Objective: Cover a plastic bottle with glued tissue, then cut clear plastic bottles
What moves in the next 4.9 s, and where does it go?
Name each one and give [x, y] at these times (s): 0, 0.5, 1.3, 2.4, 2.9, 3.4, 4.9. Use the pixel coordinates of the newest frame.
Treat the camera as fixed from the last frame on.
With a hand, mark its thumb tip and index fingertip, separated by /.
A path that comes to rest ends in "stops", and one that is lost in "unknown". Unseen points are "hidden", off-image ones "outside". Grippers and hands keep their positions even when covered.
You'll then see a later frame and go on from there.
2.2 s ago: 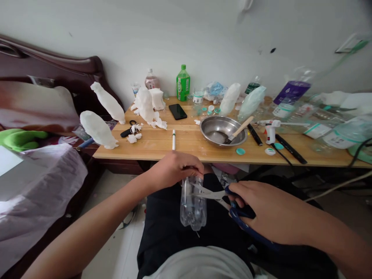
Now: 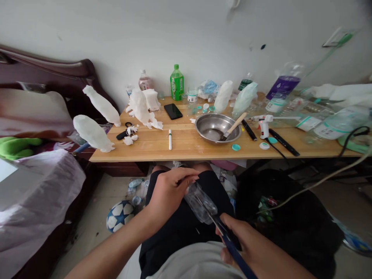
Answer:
blue-handled scissors: [220, 226] [217, 222] [223, 218] [223, 217] [222, 215] [215, 214] hidden
cut clear plastic bottle bottom: [201, 202] [201, 198] [204, 195] [207, 200] [207, 194] [204, 204] [169, 90]
left hand: [195, 177]/[201, 175] [196, 173]/[199, 170] [195, 184]/[193, 182] [199, 184]/[200, 181] [202, 182]/[201, 181] [200, 185]/[203, 188] [173, 76]/[172, 80]
right hand: [221, 251]/[224, 243] [208, 222]/[223, 233] [214, 219]/[223, 225] [217, 217]/[227, 225] [216, 213]/[228, 222] [208, 210]/[217, 214] unknown

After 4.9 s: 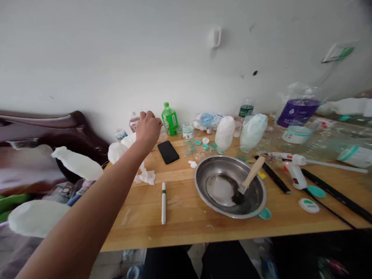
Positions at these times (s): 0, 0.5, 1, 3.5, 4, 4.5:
blue-handled scissors: hidden hidden [226, 274] hidden outside outside
left hand: [161, 123]/[161, 125] [161, 123]/[160, 124] [175, 155]/[170, 161] outside outside outside

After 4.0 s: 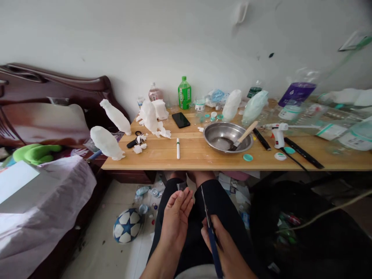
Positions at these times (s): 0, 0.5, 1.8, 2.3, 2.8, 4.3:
blue-handled scissors: [209, 225] [208, 233] [211, 236] [211, 232] [210, 233] [213, 234]
small clear plastic piece: [182, 187] [190, 197] [194, 200] [198, 200] [199, 201] [194, 200]
left hand: [183, 192]/[181, 192] [196, 201]/[193, 205] [201, 205]/[199, 208] [199, 204]/[198, 206] [200, 205]/[200, 208] [199, 203]/[201, 210]
right hand: [202, 229]/[201, 226] [202, 238]/[204, 236] [206, 239]/[208, 238] [209, 236]/[212, 237] [210, 239]/[211, 236] [214, 238]/[214, 237]

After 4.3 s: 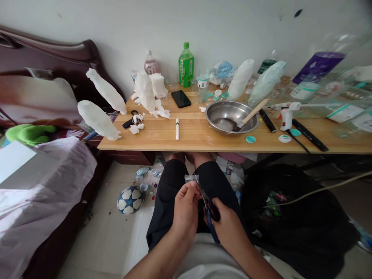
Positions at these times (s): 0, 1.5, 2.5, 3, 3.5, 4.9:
blue-handled scissors: [208, 209] [209, 209] [212, 212] [213, 212] [212, 214] [217, 213]
small clear plastic piece: [192, 179] [198, 182] [202, 185] [200, 187] stops
left hand: [197, 182]/[198, 189] [201, 184]/[200, 188] [204, 186]/[204, 191] [202, 187]/[202, 196] [199, 188]/[202, 198] [202, 190]/[202, 198]
right hand: [209, 212]/[209, 212] [211, 214]/[213, 214] [212, 214]/[214, 214] [214, 216]/[216, 216] [214, 217]/[217, 217] [219, 217]/[221, 216]

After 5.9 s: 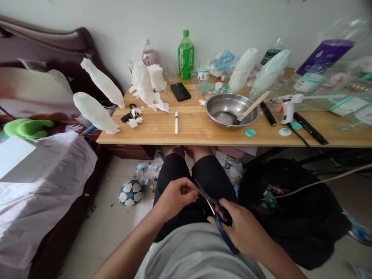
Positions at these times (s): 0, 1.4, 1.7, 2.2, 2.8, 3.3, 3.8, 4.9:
blue-handled scissors: [216, 212] [216, 210] [215, 211] [219, 210] [217, 208] [219, 206] [218, 209] [210, 192]
small clear plastic piece: [196, 188] [196, 183] [201, 188] [201, 188] [200, 187] [196, 181] [199, 187] [182, 172]
left hand: [200, 193]/[196, 193] [199, 183]/[199, 186] [205, 187]/[202, 189] [204, 186]/[206, 194] [204, 186]/[205, 195] [199, 183]/[197, 179] [203, 187]/[200, 186] [183, 170]/[185, 166]
right hand: [211, 217]/[219, 218] [214, 209]/[219, 213] [213, 213]/[216, 213] [221, 213]/[222, 212] [219, 210]/[222, 211] [215, 210]/[217, 205] [220, 212]/[222, 212] [216, 194]/[210, 188]

